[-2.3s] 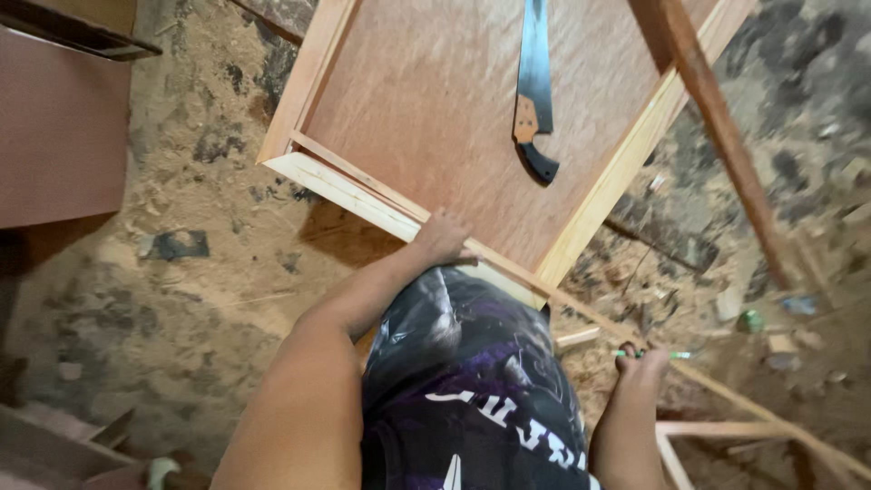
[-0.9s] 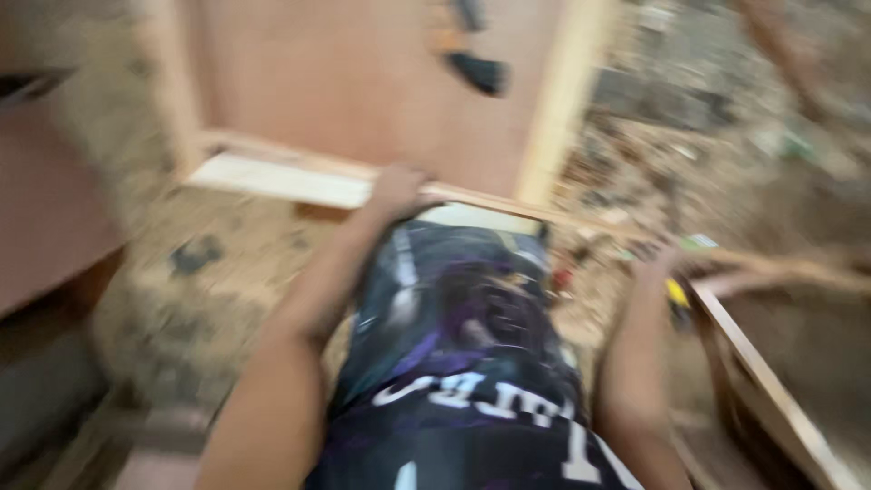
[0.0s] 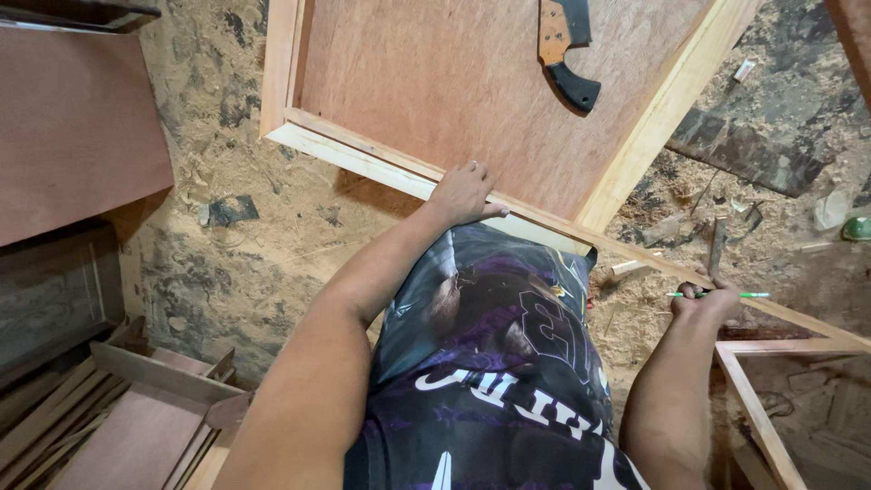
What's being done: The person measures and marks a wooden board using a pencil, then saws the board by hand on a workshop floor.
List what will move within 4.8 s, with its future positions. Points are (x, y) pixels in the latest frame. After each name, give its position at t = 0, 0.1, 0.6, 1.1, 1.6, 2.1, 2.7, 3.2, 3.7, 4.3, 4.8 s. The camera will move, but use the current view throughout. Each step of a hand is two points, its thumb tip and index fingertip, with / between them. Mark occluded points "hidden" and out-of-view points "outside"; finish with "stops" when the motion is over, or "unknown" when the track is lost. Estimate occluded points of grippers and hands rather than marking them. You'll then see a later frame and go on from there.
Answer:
hand saw with black and orange handle: (561, 30) (561, 30) (561, 30) (561, 30) (561, 30) (561, 30) (561, 30) (561, 30) (601, 58) (426, 54) (273, 126)
green pencil: (719, 294) (720, 293) (721, 326) (618, 225) (611, 212) (610, 211) (614, 208) (547, 77) (634, 53) stops
long thin wooden strip: (592, 238) (596, 236) (606, 242) (589, 237) (583, 235) (581, 235) (586, 235) (573, 231) (559, 221) (381, 130) (313, 69)
left hand: (506, 214)/(488, 184) (507, 213)/(487, 185) (500, 212)/(482, 186) (500, 216)/(483, 188) (502, 217)/(486, 189) (503, 217)/(487, 189) (505, 216)/(490, 187) (506, 215)/(487, 188) (498, 212)/(479, 189) (238, 97)/(212, 60) (179, 53)/outside
right hand: (721, 275)/(715, 270) (723, 275)/(712, 269) (734, 305)/(722, 298) (641, 201)/(593, 212) (593, 215)/(590, 220) (594, 214)/(589, 221) (592, 209)/(590, 215) (561, 105)/(584, 78) (584, 119)/(587, 112) (446, 168)/(453, 169) (319, 230)/(323, 238)

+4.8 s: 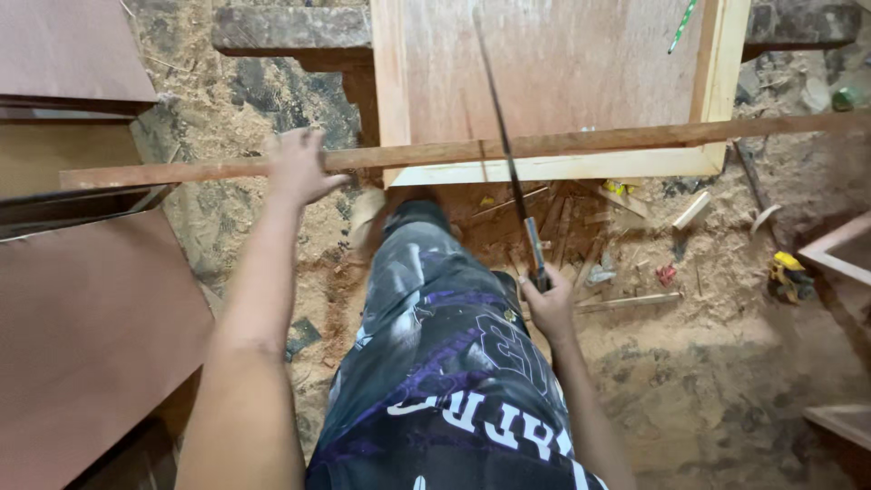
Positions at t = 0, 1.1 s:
hand saw with black and orange handle: (514, 184) (418, 197)
long thin wooden strip: (456, 151) (436, 154)
left hand: (350, 184)/(321, 140) (409, 143)/(382, 162)
right hand: (521, 276)/(527, 282) (438, 274)/(428, 294)

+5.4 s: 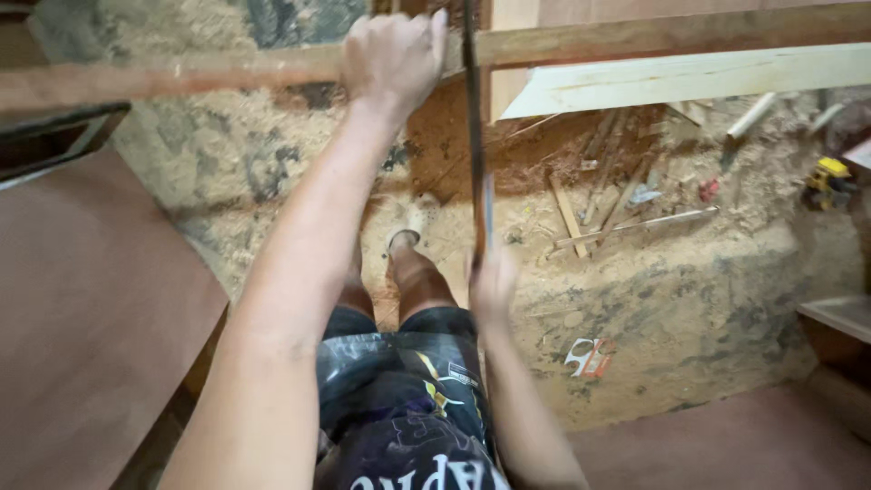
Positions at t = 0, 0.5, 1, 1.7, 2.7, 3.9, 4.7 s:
hand saw with black and orange handle: (476, 143) (476, 179) (477, 188) (478, 83) (475, 94) (470, 134) (463, 202)
long thin wooden strip: (490, 48) (495, 40) (495, 37) (500, 46) (494, 39) (489, 33) outside
left hand: (444, 10)/(420, 50) (441, 2)/(421, 43) (444, 0)/(423, 44) (448, 7)/(419, 36) outside/(427, 20) (436, 1)/(410, 45) (378, 22)/(364, 60)
right hand: (494, 243)/(474, 262) (497, 288)/(474, 299) (495, 294)/(472, 305) (491, 187)/(470, 208) (490, 200)/(473, 221) (486, 242)/(470, 255) (488, 295)/(475, 300)

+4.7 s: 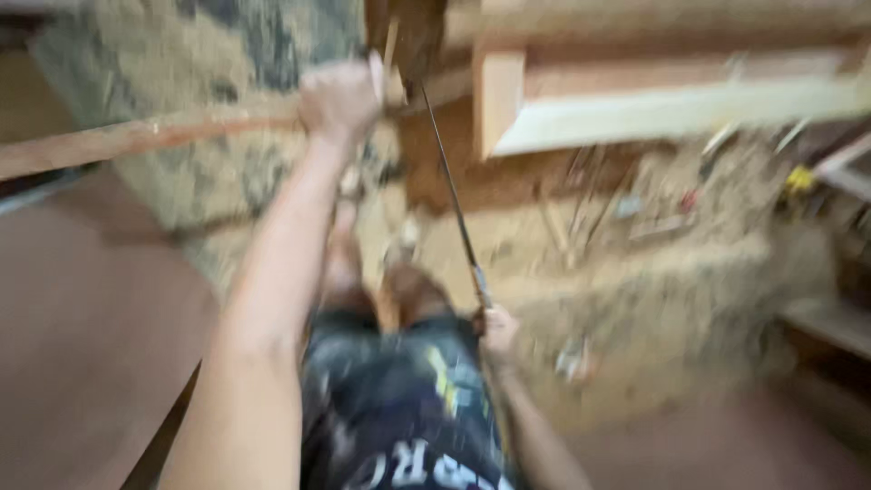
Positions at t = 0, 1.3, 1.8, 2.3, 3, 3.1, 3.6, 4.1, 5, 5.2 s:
hand saw with black and orange handle: (460, 218) (780, 428) (730, 440) (828, 247) (741, 212) (741, 215) (702, 187) outside (735, 52) (735, 52)
long thin wooden strip: (653, 20) (653, 20) (653, 20) (653, 20) (653, 20) (653, 20) outside (770, 146) (717, 211) (726, 220)
short cut wooden strip: (204, 125) (431, 246) (507, 125) (409, 200) outside outside outside stops
left hand: (376, 58)/(363, 92) (674, 240)/(627, 233) (559, 163)/(535, 197) (695, 150)/(638, 154) outside outside outside (775, 259)/(765, 202) (463, 263)/(461, 255) (549, 262)/(525, 255)
right hand: (488, 305)/(476, 311) (676, 419)/(645, 410) (667, 391)/(653, 382) (723, 295)/(696, 300) (664, 254)/(643, 266) (661, 250)/(641, 261) (642, 233)/(641, 224) (694, 68)/(714, 36) (677, 236)/(675, 224) (690, 238)/(686, 223)

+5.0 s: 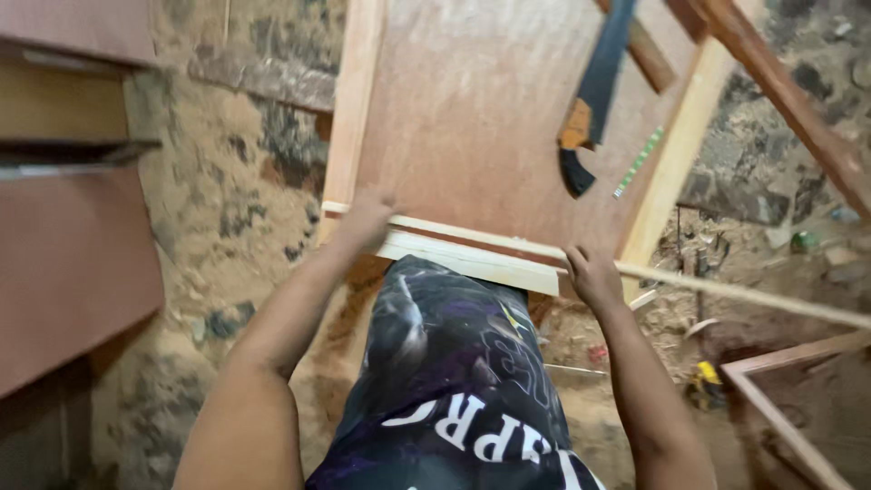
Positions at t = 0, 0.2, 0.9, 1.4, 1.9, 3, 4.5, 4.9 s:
green pencil: (638, 162) (638, 162) (638, 162) (657, 149) (611, 183) (696, 283) (648, 253) (648, 255)
long thin wooden strip: (606, 265) (600, 262) (601, 255) (644, 261) (641, 265) (600, 258) (633, 280) (630, 282)
left hand: (392, 221)/(393, 215) (461, 244)/(444, 236) (453, 241)/(447, 233) (455, 239)/(446, 227) (456, 237)/(450, 226) (451, 243)/(449, 227) (454, 241)/(454, 232) (452, 244)/(449, 235)
right hand: (565, 260)/(566, 250) (574, 263)/(574, 251) (581, 262)/(581, 249) (633, 186)/(632, 169) (630, 183)/(632, 176) (722, 259)/(690, 245) (635, 257)/(632, 270) (636, 258)/(632, 271)

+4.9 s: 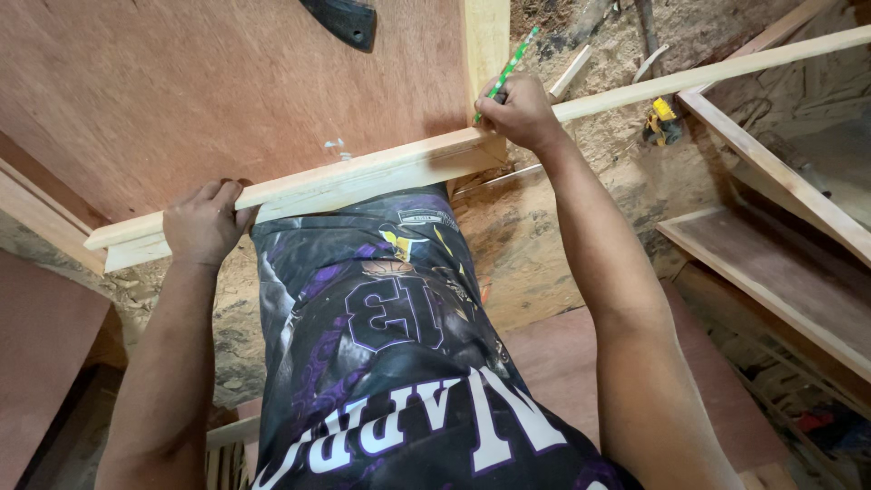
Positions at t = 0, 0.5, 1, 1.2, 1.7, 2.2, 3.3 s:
hand saw with black and orange handle: (340, 19) (340, 19) (340, 19) outside outside (139, 215) (88, 103)
green pencil: (508, 73) (512, 74) outside outside outside outside hidden
long thin wooden strip: (490, 132) (490, 132) (476, 132) (471, 137) (271, 142) (59, 183) (39, 36)
left hand: (254, 198)/(242, 190) (256, 198)/(243, 191) (262, 205)/(243, 180) (262, 213)/(226, 185) outside outside outside
right hand: (481, 100)/(485, 119) (484, 101)/(486, 120) outside outside (308, 63)/(319, 60) (152, 296)/(179, 297) (136, 209)/(144, 235)

